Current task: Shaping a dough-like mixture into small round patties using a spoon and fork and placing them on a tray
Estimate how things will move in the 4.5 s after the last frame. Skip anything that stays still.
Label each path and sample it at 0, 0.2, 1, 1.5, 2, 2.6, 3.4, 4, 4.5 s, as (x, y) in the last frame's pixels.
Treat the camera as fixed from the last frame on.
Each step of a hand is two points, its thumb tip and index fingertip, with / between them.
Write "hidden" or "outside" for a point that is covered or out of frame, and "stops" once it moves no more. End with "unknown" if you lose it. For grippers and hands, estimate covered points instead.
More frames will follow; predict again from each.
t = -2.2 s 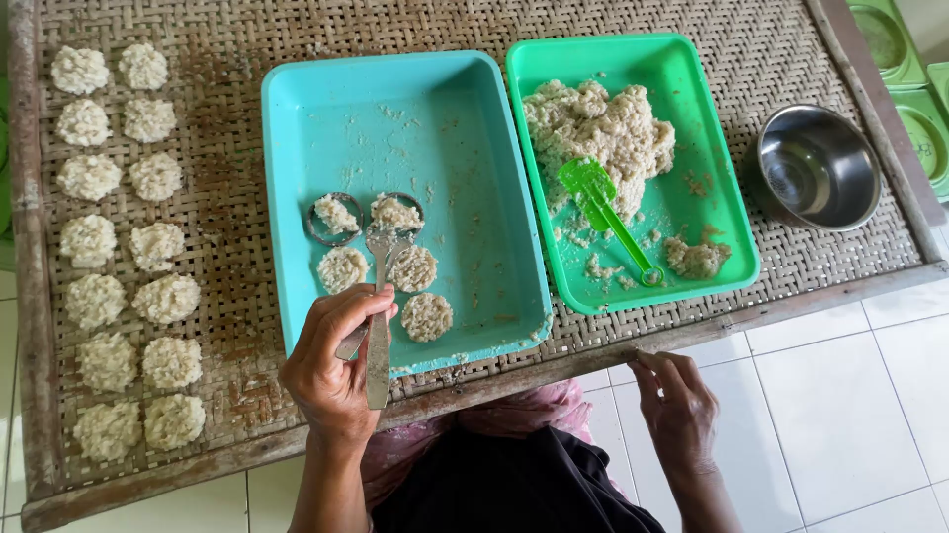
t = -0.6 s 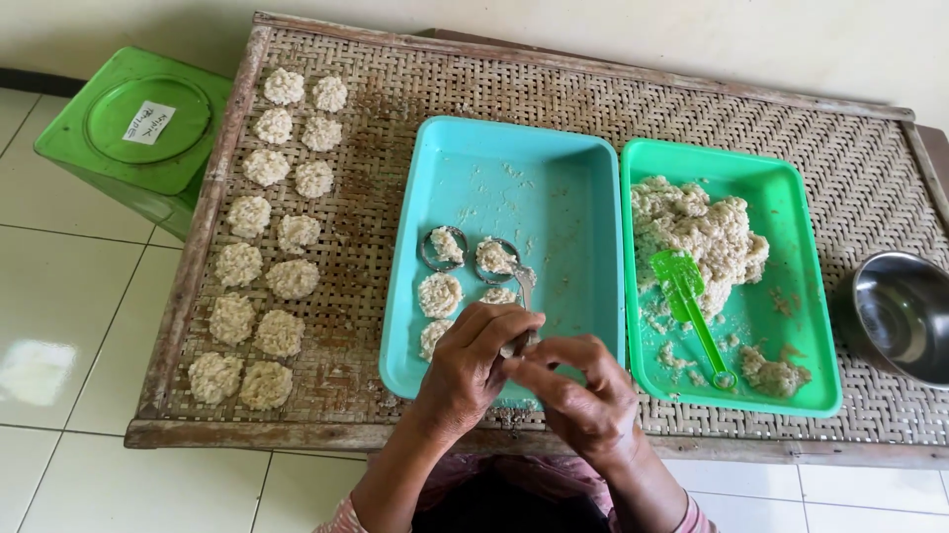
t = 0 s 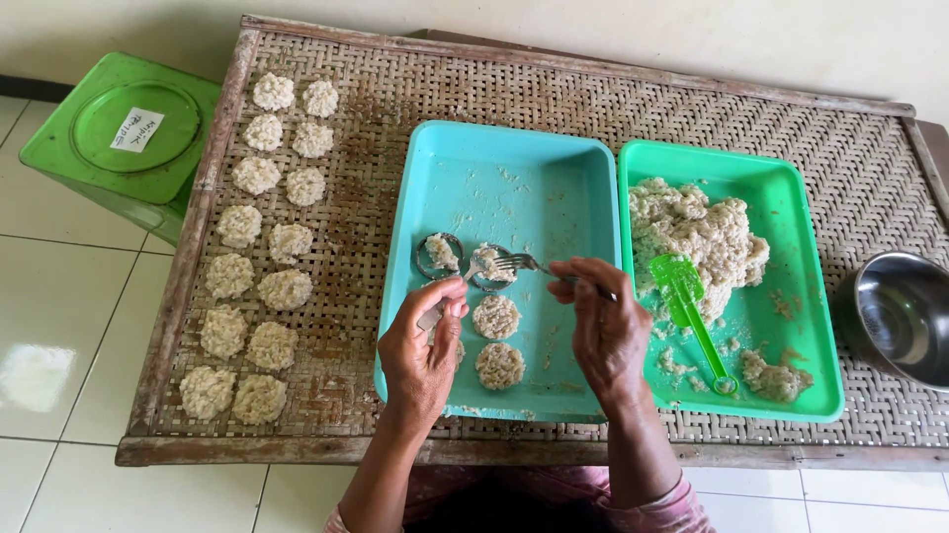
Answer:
metal fork with wide handle: (452, 292) (456, 292) (457, 290) (486, 264) (489, 242) (478, 252) (428, 315) (449, 296) (453, 292)
left hand: (456, 305)/(459, 279) (456, 310)/(461, 287) (453, 309)/(460, 286) (508, 274)/(516, 248) (515, 267)/(525, 244) (499, 277)/(501, 276) (434, 333)/(430, 308) (458, 302)/(462, 292) (459, 296)/(463, 288)
right hand: (584, 276)/(575, 262) (573, 270)/(563, 257) (577, 267)/(561, 247) (559, 278)/(541, 257) (556, 279)/(539, 257) (560, 278)/(542, 254) (583, 268)/(578, 246) (592, 276)/(581, 257) (601, 274)/(584, 258)

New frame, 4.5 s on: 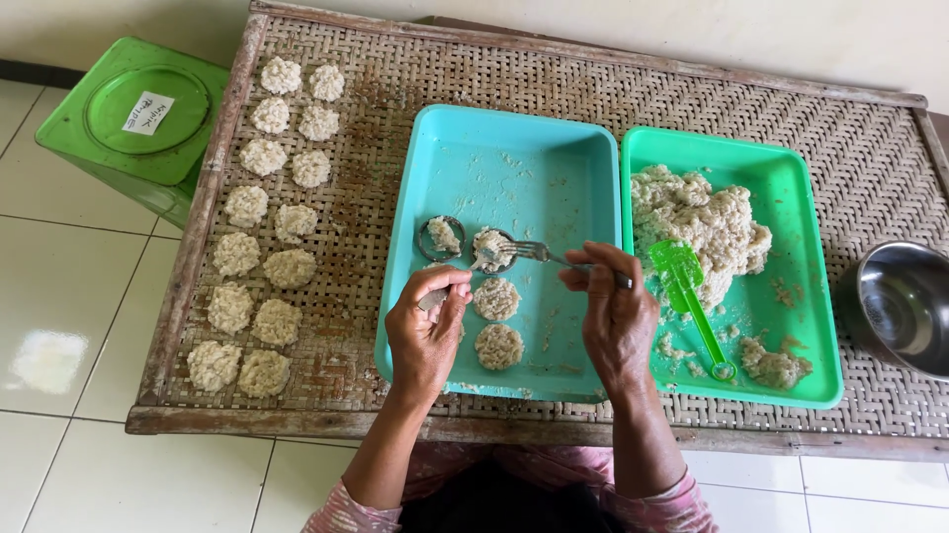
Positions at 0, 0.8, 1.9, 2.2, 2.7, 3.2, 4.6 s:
metal fork with wide handle: (457, 278) (455, 279) (437, 277) stops
slim metal fork: (565, 264) (541, 249) (529, 236) (534, 240) (523, 244) (526, 250) (526, 265)
left hand: (463, 282)/(467, 274) (456, 287)/(460, 278) (440, 293)/(442, 282) stops
right hand: (603, 261)/(587, 245) (565, 252)/(546, 245) (544, 243)/(526, 239) (557, 245)/(539, 243) (539, 246)/(522, 244) (541, 252)/(526, 251) (550, 265)/(532, 270)

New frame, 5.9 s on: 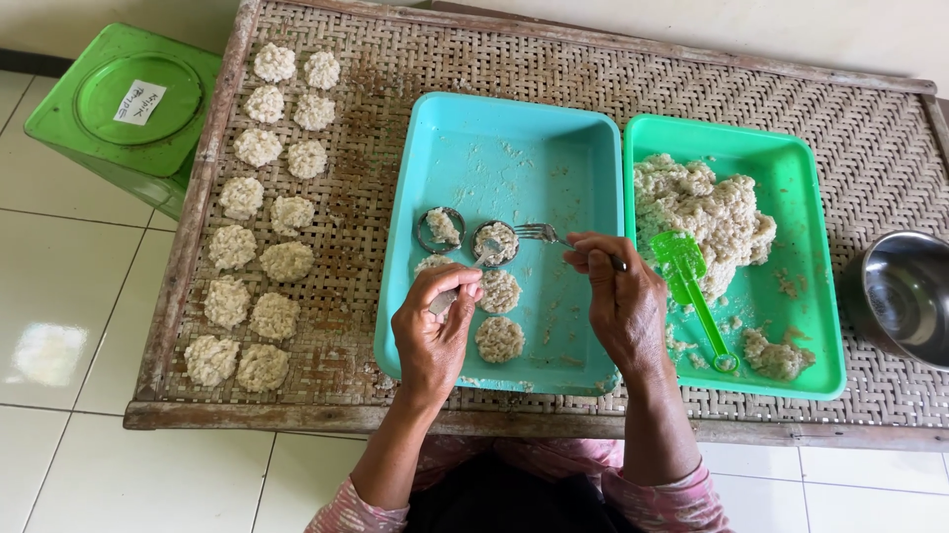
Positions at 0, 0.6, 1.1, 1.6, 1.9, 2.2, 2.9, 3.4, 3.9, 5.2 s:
metal fork with wide handle: (466, 277) (462, 284) (453, 276) (444, 274) (444, 269) (454, 258) (436, 270) (411, 265) (397, 261) (393, 263)
slim metal fork: (569, 246) (552, 264) (552, 252) (545, 243) (543, 234) (546, 236) (537, 251) (549, 245) (486, 232) (481, 220)
left hand: (471, 281)/(478, 273) (468, 290)/(473, 282) (458, 284)/(462, 273) (447, 284)/(448, 272) (453, 279)/(454, 267) (460, 266)/(464, 255) (442, 282)/(441, 268) (421, 274)/(421, 258) (402, 275)/(399, 259) (396, 273)/(396, 261)
right hand: (598, 247)/(580, 250) (580, 264)/(561, 269) (587, 253)/(569, 256) (576, 244)/(557, 247) (571, 236)/(552, 239) (577, 239)/(558, 242) (569, 249)/(550, 254) (582, 241)/(561, 247) (514, 225)/(496, 229) (506, 210)/(491, 215)

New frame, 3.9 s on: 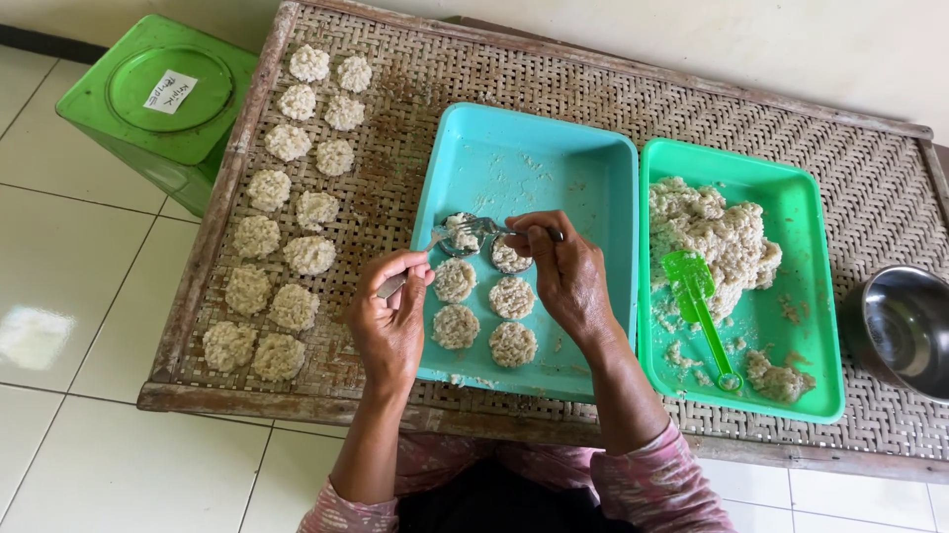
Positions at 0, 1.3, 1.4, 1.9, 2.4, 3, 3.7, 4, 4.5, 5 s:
slim metal fork: (509, 231) (503, 220) (507, 222) (497, 223) (489, 223) (497, 220) (501, 247) (499, 244) (512, 228) (488, 222)
right hand: (536, 226)/(518, 229) (528, 212)/(512, 216) (534, 213)/(517, 219) (517, 219)/(503, 221) (511, 221)/(499, 225) (518, 225)/(506, 228) (527, 246)/(512, 250) (521, 241)/(509, 247) (540, 226)/(523, 230) (509, 226)/(494, 228)

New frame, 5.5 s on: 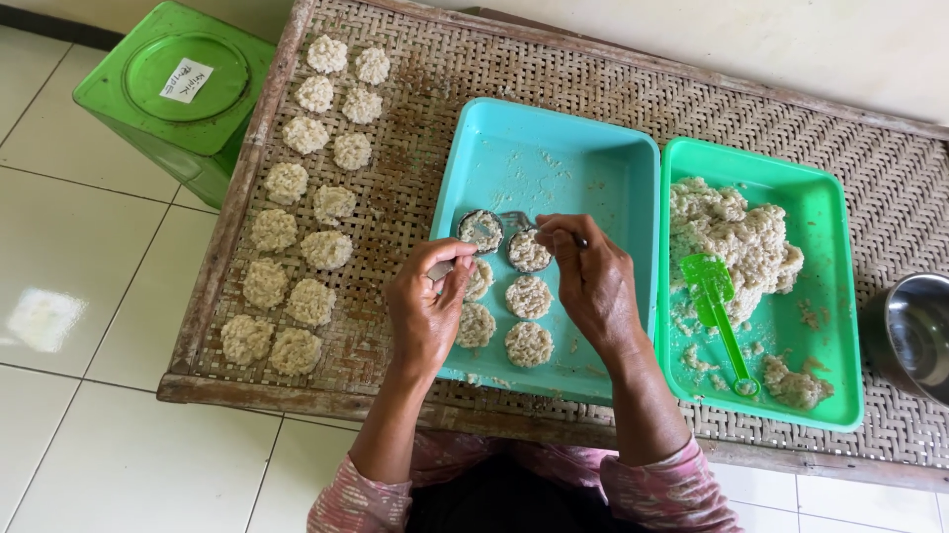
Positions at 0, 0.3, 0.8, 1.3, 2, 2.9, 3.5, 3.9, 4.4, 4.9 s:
metal fork with wide handle: (457, 253) (429, 251) (422, 257) (448, 261) (443, 253) (444, 257) (425, 262) (412, 269) (409, 261) (410, 262)
slim metal fork: (537, 228) (520, 230) (519, 243) (551, 235) (548, 222) (539, 223) (579, 172) (560, 205) (548, 203) (545, 203)
left hand: (464, 261)/(467, 246) (435, 261)/(436, 249) (426, 267)/(426, 258) (454, 270)/(458, 257) (446, 263)/(451, 249) (451, 266)/(454, 251) (429, 273)/(432, 263) (411, 280)/(418, 272) (419, 285)/(412, 267) (418, 285)/(413, 269)
right hand: (562, 230)/(546, 233) (552, 227)/(534, 232) (547, 239)/(529, 241) (576, 228)/(559, 235) (576, 218)/(559, 225) (576, 223)/(552, 224) (561, 182)/(548, 182) (505, 201)/(494, 199) (496, 204)/(486, 208) (494, 211)/(489, 209)

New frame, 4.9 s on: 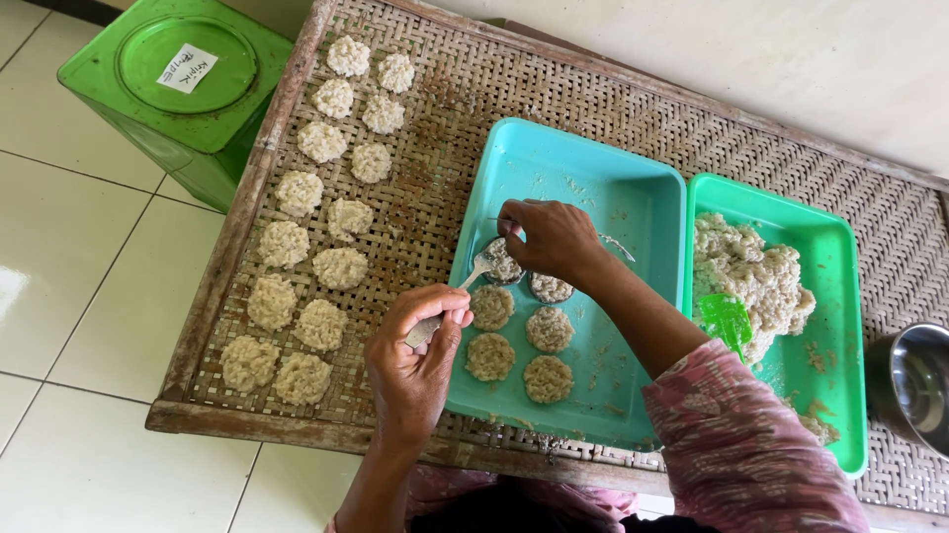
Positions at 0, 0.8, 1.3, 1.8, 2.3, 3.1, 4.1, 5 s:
metal fork with wide handle: (457, 293) (453, 295) (461, 290) (462, 293) (469, 303) (472, 309) (477, 306) (560, 345)
slim metal fork: (571, 232) (577, 199) (577, 202) (580, 207) (610, 263) (597, 258) (616, 222) (654, 335)
metal ring mold: (501, 259) (516, 211) stops
metal ring mold: (552, 283) (552, 283) (552, 283) (552, 283) (551, 279) (552, 282) (552, 227) (616, 234)
left hand: (463, 318)/(462, 301) (461, 320)/(460, 303) (467, 316)/(466, 299) (466, 318)/(465, 300) (474, 326)/(474, 309) (477, 333)/(477, 313) (480, 331)/(479, 314) (572, 355)/(586, 334)
right hand: (518, 235)/(512, 233) (535, 193)/(531, 188) (523, 189)/(521, 190) (536, 182)/(529, 169) (565, 258)/(547, 251) (567, 263)/(556, 257) (563, 205)/(568, 206) (584, 319)/(598, 253)

